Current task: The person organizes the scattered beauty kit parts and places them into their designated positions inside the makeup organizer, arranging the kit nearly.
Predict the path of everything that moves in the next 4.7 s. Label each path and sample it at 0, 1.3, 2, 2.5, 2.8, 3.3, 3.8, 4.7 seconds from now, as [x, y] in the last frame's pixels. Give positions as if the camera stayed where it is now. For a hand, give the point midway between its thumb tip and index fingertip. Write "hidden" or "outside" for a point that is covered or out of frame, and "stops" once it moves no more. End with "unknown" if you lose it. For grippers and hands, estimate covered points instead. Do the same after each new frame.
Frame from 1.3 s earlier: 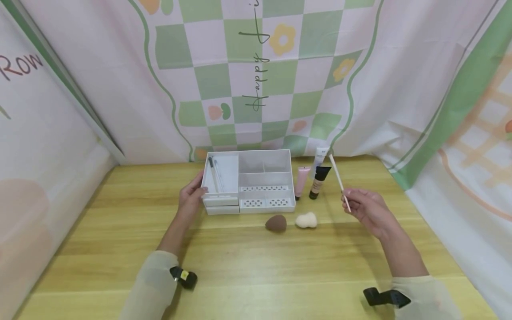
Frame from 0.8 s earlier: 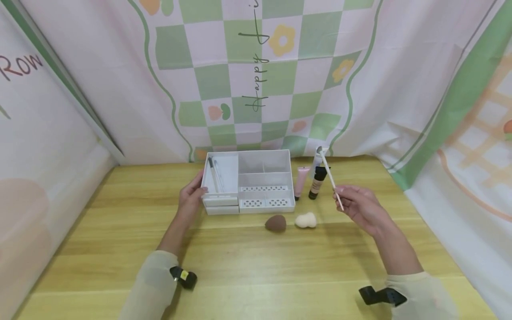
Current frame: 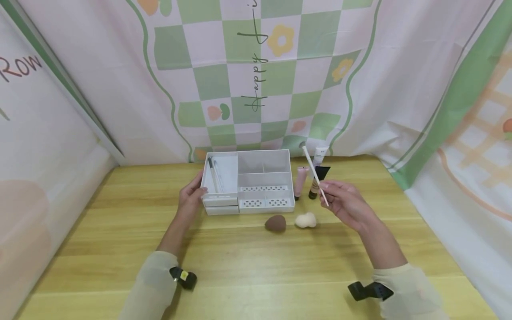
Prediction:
white-handled makeup brush: [315, 174] [275, 176] [254, 174] [243, 173] [238, 174] [230, 175] [229, 172] [223, 173]
right hand: [329, 186] [291, 188] [269, 185] [257, 181] [253, 181] [246, 178] [247, 180] [237, 182]

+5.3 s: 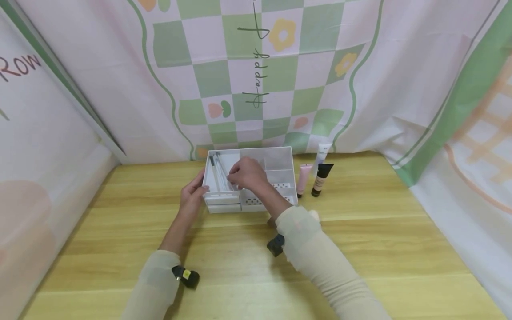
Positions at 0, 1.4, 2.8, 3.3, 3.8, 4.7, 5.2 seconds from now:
right hand: [239, 178] [245, 177] [274, 182] [299, 174] [312, 180] [321, 207] [320, 215]

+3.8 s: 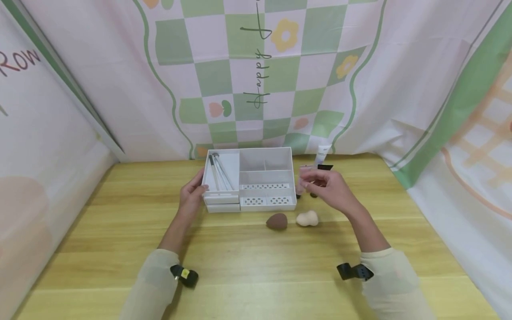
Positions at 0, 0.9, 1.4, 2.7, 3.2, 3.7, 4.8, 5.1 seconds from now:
beige gourd-shaped makeup sponge: [307, 219] [307, 219] [307, 217] [307, 212] [307, 212] [307, 210] [283, 197] [272, 198]
right hand: [312, 181] [320, 207] [319, 215] [318, 214] [319, 214] [319, 211] [296, 199] [285, 199]

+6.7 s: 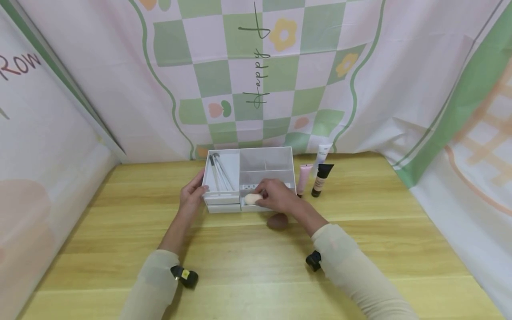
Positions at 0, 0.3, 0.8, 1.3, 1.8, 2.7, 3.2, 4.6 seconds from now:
right hand: [265, 199] [265, 199] [265, 200] [268, 199] [271, 198] [282, 205] [286, 215] [290, 223]

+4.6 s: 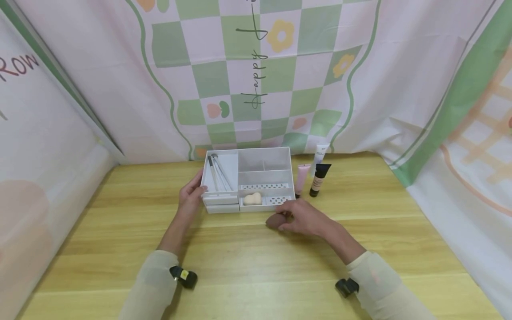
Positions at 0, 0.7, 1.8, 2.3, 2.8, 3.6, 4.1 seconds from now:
brown teardrop makeup sponge: [276, 221] [276, 221] [278, 217] [280, 209] [281, 203] [280, 197] [278, 197]
right hand: [288, 222] [288, 222] [290, 218] [292, 211] [294, 203] [292, 198] [290, 196]

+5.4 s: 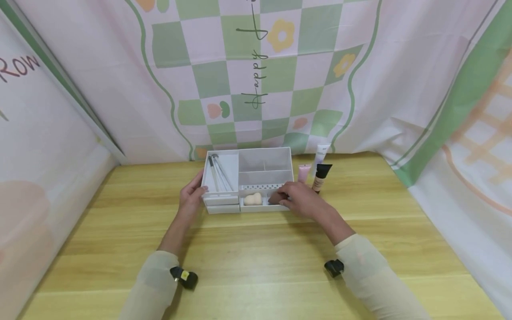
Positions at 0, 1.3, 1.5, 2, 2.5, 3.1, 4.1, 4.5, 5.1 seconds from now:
right hand: [290, 200] [289, 199] [290, 199] [292, 197] [302, 197] [317, 192] [315, 178] stops

